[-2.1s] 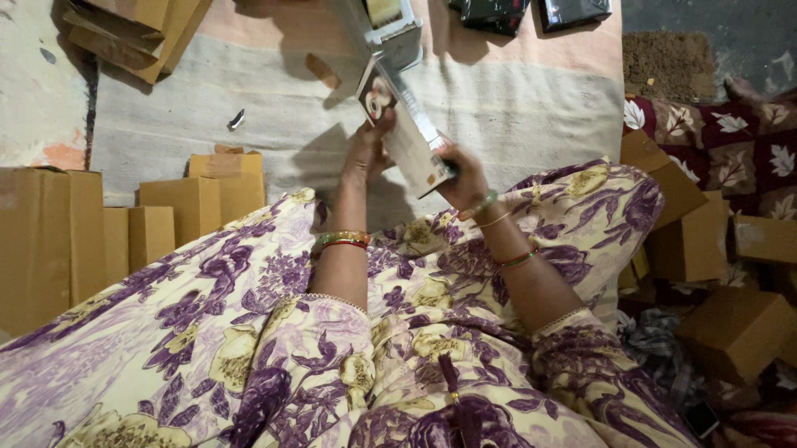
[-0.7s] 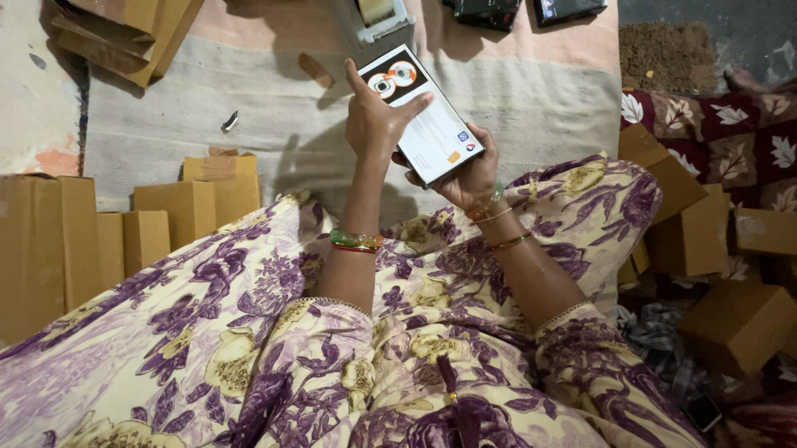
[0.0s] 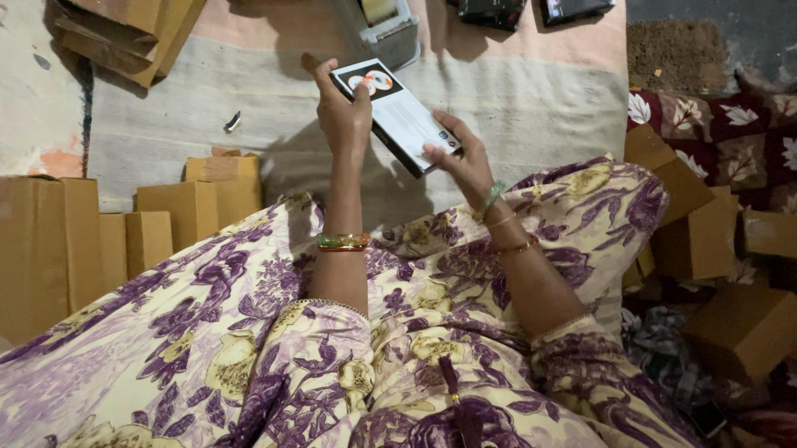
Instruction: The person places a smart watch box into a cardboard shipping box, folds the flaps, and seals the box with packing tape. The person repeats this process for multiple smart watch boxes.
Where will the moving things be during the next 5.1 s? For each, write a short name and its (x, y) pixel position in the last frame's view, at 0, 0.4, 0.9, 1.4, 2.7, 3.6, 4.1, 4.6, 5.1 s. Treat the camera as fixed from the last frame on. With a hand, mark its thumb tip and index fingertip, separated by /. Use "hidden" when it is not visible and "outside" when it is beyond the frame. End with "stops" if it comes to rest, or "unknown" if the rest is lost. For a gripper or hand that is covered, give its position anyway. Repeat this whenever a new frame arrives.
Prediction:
black smart watch box: (396, 117) (391, 107) (437, 50) (443, 46) (539, 25) (569, 42) (564, 74) (568, 49) (509, 22)
brown cardboard shipping box: (117, 17) (117, 17) (117, 17) outside (427, 64) (463, 72) (459, 71) (463, 75) (437, 82)
left hand: (359, 85)/(334, 62) (325, 73)/(324, 73) (110, 11)/(157, 20) (124, 34)/(157, 33) (378, 35)/(370, 42) (426, 29)/outside (434, 46)/(452, 35) (410, 47)/(431, 44) (377, 43)/(397, 30)
right hand: (420, 159)/(433, 113) (417, 127)/(418, 104) (467, 70)/(470, 56) (474, 68)/(475, 53) (602, 59)/(625, 19) (616, 81)/(662, 31) (620, 98)/(644, 65) (582, 65)/(632, 19) (562, 32)/outside

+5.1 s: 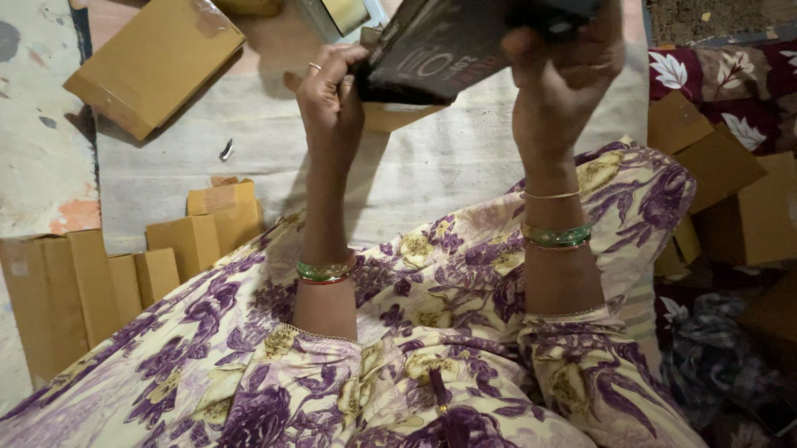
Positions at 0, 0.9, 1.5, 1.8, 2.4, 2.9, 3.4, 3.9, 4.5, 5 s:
black smart watch box: (461, 44) (367, 88) (374, 84) (370, 93) (388, 100) (378, 104) hidden hidden hidden hidden
brown cardboard shipping box: (396, 112) (368, 102) (373, 102) (373, 105) (387, 101) (375, 105) (370, 106) (370, 104) (366, 104) (362, 104)
left hand: (347, 75)/(366, 59) (330, 69)/(301, 43) (321, 82)/(326, 42) (326, 70)/(336, 75) (350, 70)/(361, 63) (332, 78)/(338, 63) (338, 91)/(337, 67) (341, 97)/(336, 80) (352, 95)/(341, 78) (345, 98)/(336, 82)
right hand: (514, 46)/(547, 2) (418, 71)/(421, 50) (423, 78)/(419, 53) (419, 84)/(413, 74) (413, 79)/(428, 76) (416, 97)/(406, 72) (405, 96)/(403, 68) (404, 101)/(389, 76) (393, 91)/(385, 76) (390, 98)/(379, 81)

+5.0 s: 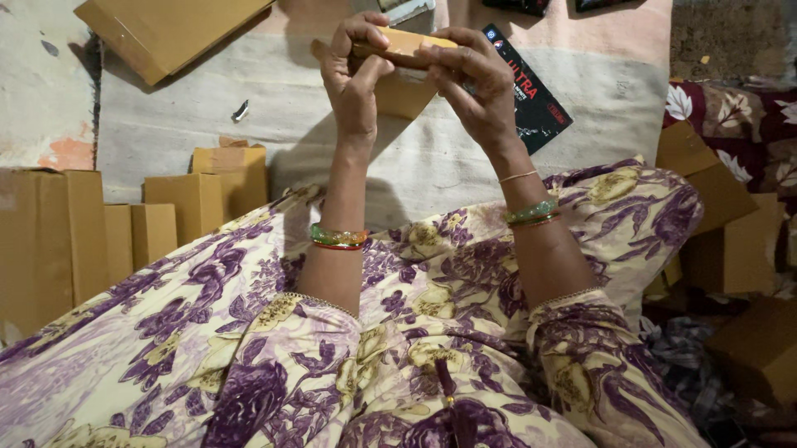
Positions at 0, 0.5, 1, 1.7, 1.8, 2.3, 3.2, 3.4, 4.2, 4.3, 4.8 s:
brown cardboard shipping box: (403, 75) (403, 77) (395, 70) (396, 63) (395, 59) (404, 59) (391, 73) (405, 69) (404, 72) (410, 73) (392, 112)
left hand: (385, 66)/(380, 46) (396, 55)/(382, 45) (401, 67)/(372, 55) (405, 57)/(376, 45) (405, 53)/(383, 45) (403, 46)/(397, 33) (402, 40)/(398, 14) (403, 26)/(399, 15) (410, 31)/(405, 13) (420, 38)/(407, 16) (406, 62)/outside
right hand: (434, 72)/(427, 51) (426, 77)/(422, 65) outside (422, 15)/(425, 27) (418, 24)/(421, 32) (460, 33)/(462, 35) (400, 37)/(405, 22) (410, 44)/outside (413, 43)/(409, 21) (419, 47)/(415, 22) (460, 86)/(462, 79)

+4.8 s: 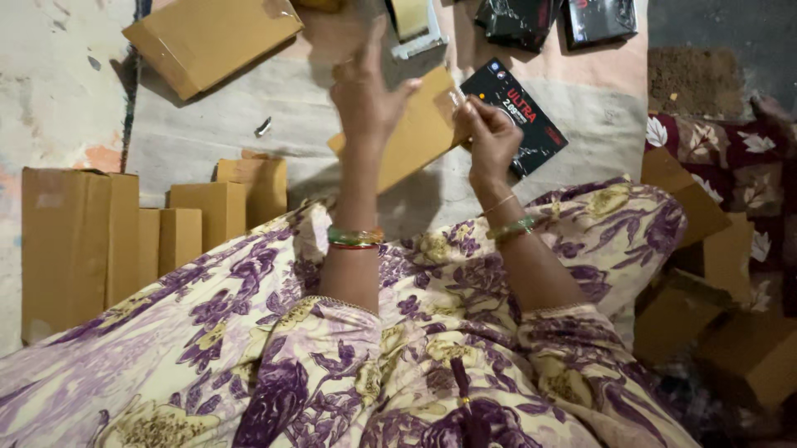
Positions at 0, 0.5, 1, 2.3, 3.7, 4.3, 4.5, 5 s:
brown cardboard shipping box: (401, 129) (401, 145) (396, 148) (401, 143) (722, 85) outside stops
black smart watch box: (511, 118) (511, 118) (511, 118) (511, 118) (511, 118) (511, 118) (512, 110) (464, 123)
left hand: (417, 83)/(372, 25) (364, 147)/(338, 155) (364, 147)/(338, 147) (352, 130)/(340, 135) (371, 125)/(373, 131) (370, 128)/(371, 133) (371, 129)/(373, 134) (444, 123)/(440, 110)
right hand: (466, 107)/(467, 101) (453, 122)/(458, 116) (415, 138)/(431, 107) (397, 156)/(427, 114) (753, 139)/(741, 119) (562, 110)/(590, 79) (491, 156)/(531, 83) (514, 126)/(454, 117)

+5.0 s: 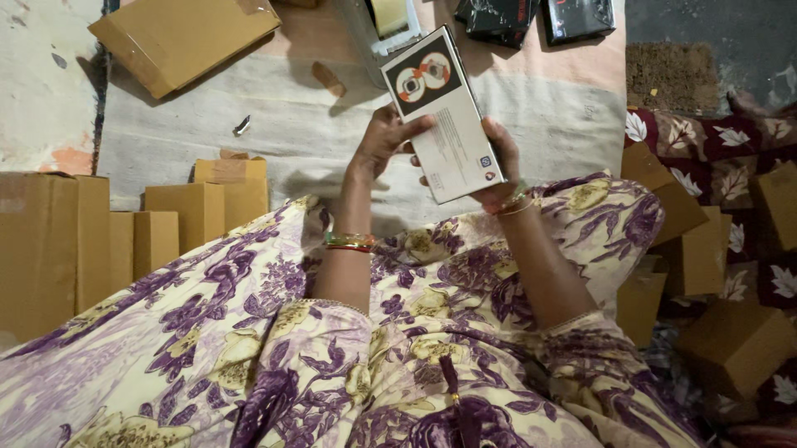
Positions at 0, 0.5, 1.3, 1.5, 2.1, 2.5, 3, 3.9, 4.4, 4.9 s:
black smart watch box: (442, 116) (453, 110) (385, 108) (395, 101) (416, 125) (439, 119) (503, 118) (566, 53) (594, 64) (583, 57)
brown cardboard shipping box: (186, 31) (186, 31) (186, 31) (186, 31) (178, 25) (288, 17) (490, 83) (472, 93) (485, 102) (470, 112)
left hand: (426, 120)/(423, 106) (443, 125)/(428, 95) (367, 83)/(369, 79) (318, 84)/(322, 79) (148, 54)/(148, 67) (296, 21)/(294, 49) (464, 107)/(475, 51) (424, 66)/(420, 49) (431, 67)/(448, 56) (433, 74)/(445, 41)
right hand: (495, 121)/(436, 113) (503, 116)/(437, 110) (431, 141)/(429, 138) (435, 139)/(440, 124) (458, 131)/(459, 126) (488, 110)/(486, 109) (528, 97)/(525, 94) (638, 91)/(622, 74) (670, 107)/(660, 78) (701, 82)/(723, 41)

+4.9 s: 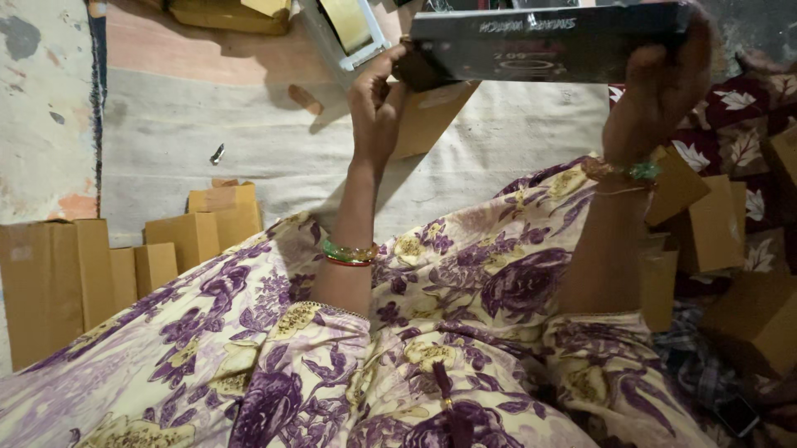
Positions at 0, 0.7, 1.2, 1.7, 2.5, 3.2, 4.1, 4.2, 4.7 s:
black smart watch box: (542, 47) (496, 57) (430, 70) (423, 68) (428, 84) (424, 82) (428, 86) (431, 83) (440, 75)
brown cardboard shipping box: (430, 109) (437, 105) (417, 106) (415, 92) (425, 96) (424, 98) (426, 101) stops
left hand: (402, 80)/(410, 48) (415, 88)/(422, 51) (384, 85)/(395, 53) (372, 73)/(388, 46) (399, 72)/(399, 49) (397, 79)/(403, 64) (390, 81)/(389, 64) (399, 88)/(395, 63) (413, 106)/(409, 42)
right hand: (654, 58)/(672, 17) (546, 44)/(553, 9) (432, 58)/(432, 16) (472, 57)/(463, 41) (454, 64)/(462, 37) (445, 71)/(451, 48) (464, 61)/(458, 36) (464, 60)/(468, 29) (439, 91)/(456, 56)

